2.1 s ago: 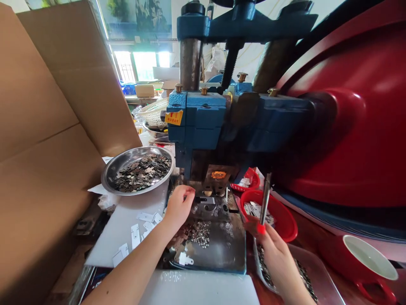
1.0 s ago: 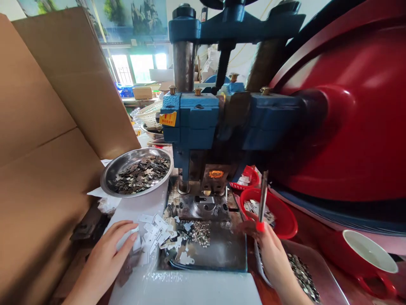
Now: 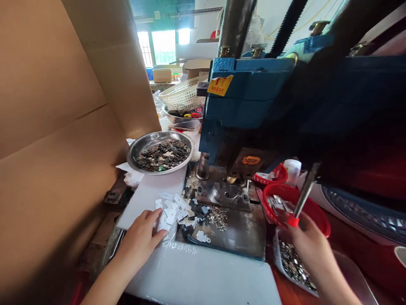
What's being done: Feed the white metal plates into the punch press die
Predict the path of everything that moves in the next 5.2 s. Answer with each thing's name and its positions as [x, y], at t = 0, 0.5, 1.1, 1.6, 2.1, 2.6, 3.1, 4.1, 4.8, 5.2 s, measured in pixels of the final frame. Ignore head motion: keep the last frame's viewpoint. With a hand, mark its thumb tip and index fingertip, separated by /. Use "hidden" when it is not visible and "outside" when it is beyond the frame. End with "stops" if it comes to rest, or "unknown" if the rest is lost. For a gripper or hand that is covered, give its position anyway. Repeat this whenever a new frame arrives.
white metal plate: hidden [159, 231] [193, 220] [211, 208] [209, 207] [217, 217] [223, 221] [224, 184] [227, 187] [227, 187]
left hand: [162, 228]/[162, 210] [156, 239]/[161, 220] [188, 213]/[190, 206] [203, 205]/[205, 196] [202, 205]/[203, 197] [212, 212]/[214, 206] [217, 208]/[218, 213] [222, 185]/[226, 180] [208, 234]/[210, 229] [207, 225]/[212, 223]
right hand: [275, 215]/[272, 210] [226, 232]/[221, 233] [230, 199]/[228, 202] [231, 194]/[228, 195] [230, 189]/[226, 187] [222, 215]/[215, 208] [224, 214]/[224, 223] [230, 184]/[228, 180] [254, 218]/[250, 217] [252, 213]/[246, 208]

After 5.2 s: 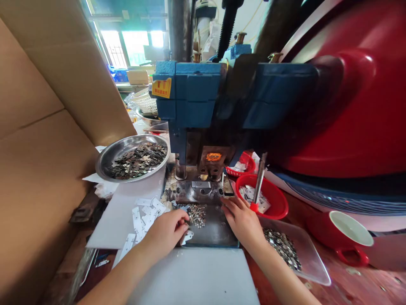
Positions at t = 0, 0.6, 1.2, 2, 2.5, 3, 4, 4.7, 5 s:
white metal plate: [200, 184] [200, 184] [200, 184] [200, 184] [200, 184] [200, 184] [200, 184] [248, 189] hidden
small shiny metal tab: [188, 223] [192, 195] [199, 184] [200, 184] [199, 183] [203, 190] [203, 190] [249, 193] hidden
left hand: [185, 225]/[190, 222] [189, 196]/[191, 193] [196, 181]/[198, 180] [196, 182]/[199, 180] [195, 181]/[198, 177] [190, 202]/[190, 190] [164, 202]/[166, 191] [140, 215]/[143, 204] [143, 223]/[145, 214]
right hand: [225, 206]/[221, 201] [205, 181]/[203, 184] [208, 190]/[204, 184] [204, 190]/[202, 186] [206, 189]/[203, 185] [266, 208]/[249, 204] [260, 203]/[240, 198] [248, 192]/[247, 189] [211, 210]/[207, 213]

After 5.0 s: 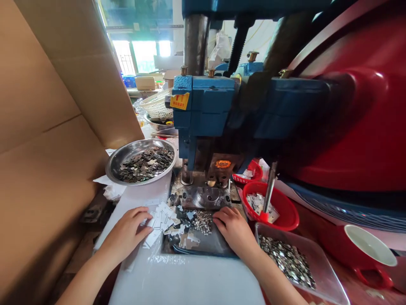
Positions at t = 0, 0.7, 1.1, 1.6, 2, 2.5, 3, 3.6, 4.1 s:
white metal plate: hidden [176, 220] [189, 215] [207, 208] [208, 188] stops
small shiny metal tab: hidden hidden hidden hidden hidden hidden hidden [196, 222] [199, 206]
left hand: [149, 226]/[152, 218] [177, 211]/[179, 208] [190, 220]/[194, 200] [205, 208]/[204, 207] [204, 187]/[205, 183] [196, 189]/[198, 188] [191, 216]/[190, 214] [194, 222]/[196, 224] [194, 204]/[199, 203]
right hand: [218, 217]/[213, 220] [211, 188]/[210, 191] [212, 196]/[209, 197] [212, 206]/[208, 201] [212, 188]/[211, 185] [222, 191]/[221, 185] [235, 213]/[231, 210] [227, 210]/[224, 208] [211, 188]/[210, 190]

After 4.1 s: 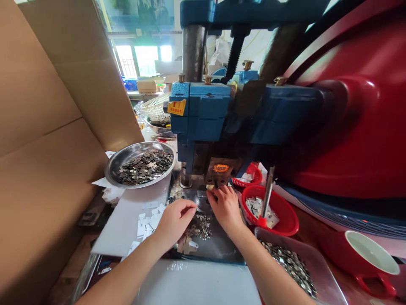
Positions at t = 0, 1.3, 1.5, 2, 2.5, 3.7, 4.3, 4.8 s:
white metal plate: hidden hidden hidden hidden hidden [131, 249] [183, 230] [188, 230]
small shiny metal tab: [197, 209] [203, 194] [203, 193] [204, 194] [212, 200] hidden hidden hidden
left hand: [192, 208]/[197, 207] [199, 190]/[201, 189] [199, 190]/[201, 189] [200, 190]/[203, 190] [184, 193]/[186, 189] [131, 252]/[132, 250] [177, 219]/[178, 220] [185, 216]/[185, 222]
right hand: [210, 191]/[209, 194] [209, 202]/[206, 194] [210, 203]/[207, 194] [210, 202]/[207, 195] [274, 219]/[253, 207] unknown

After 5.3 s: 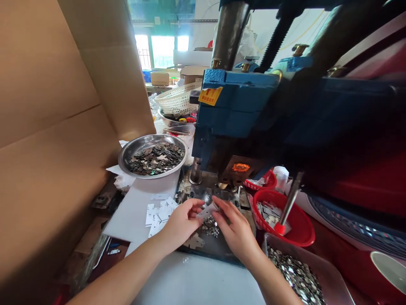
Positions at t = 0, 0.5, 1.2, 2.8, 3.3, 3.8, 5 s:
white metal plate: [207, 211] [217, 206] [215, 208] hidden hidden hidden hidden
left hand: [202, 220]/[204, 204] [213, 202]/[215, 203] [212, 206]/[213, 202] [172, 223]/[176, 220] [172, 223]/[175, 220] [171, 218]/[177, 217] [164, 199]/[166, 197]
right hand: [218, 212]/[213, 200] [226, 204]/[220, 201] [225, 208]/[220, 203] unknown

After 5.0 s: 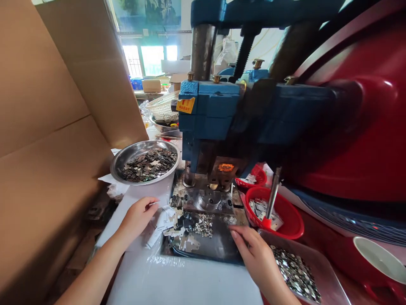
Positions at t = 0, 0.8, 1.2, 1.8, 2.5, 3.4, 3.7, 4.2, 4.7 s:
white metal plate: [156, 206] [210, 198] [211, 191] stops
small shiny metal tab: hidden hidden hidden hidden [191, 226] [201, 197] [205, 192] stops
left hand: [158, 204]/[161, 202] [207, 201]/[209, 192] [207, 191]/[210, 185] [193, 210]/[196, 213] [187, 228]/[187, 226] [197, 197]/[199, 195] [203, 190]/[205, 189] stops
right hand: [232, 233]/[227, 229] [218, 202]/[215, 197] [216, 191]/[214, 188] [229, 202]/[226, 201] [224, 214]/[221, 212] [212, 195]/[209, 194] [216, 201]/[212, 191] [214, 201]/[211, 192] [211, 201]/[209, 192]

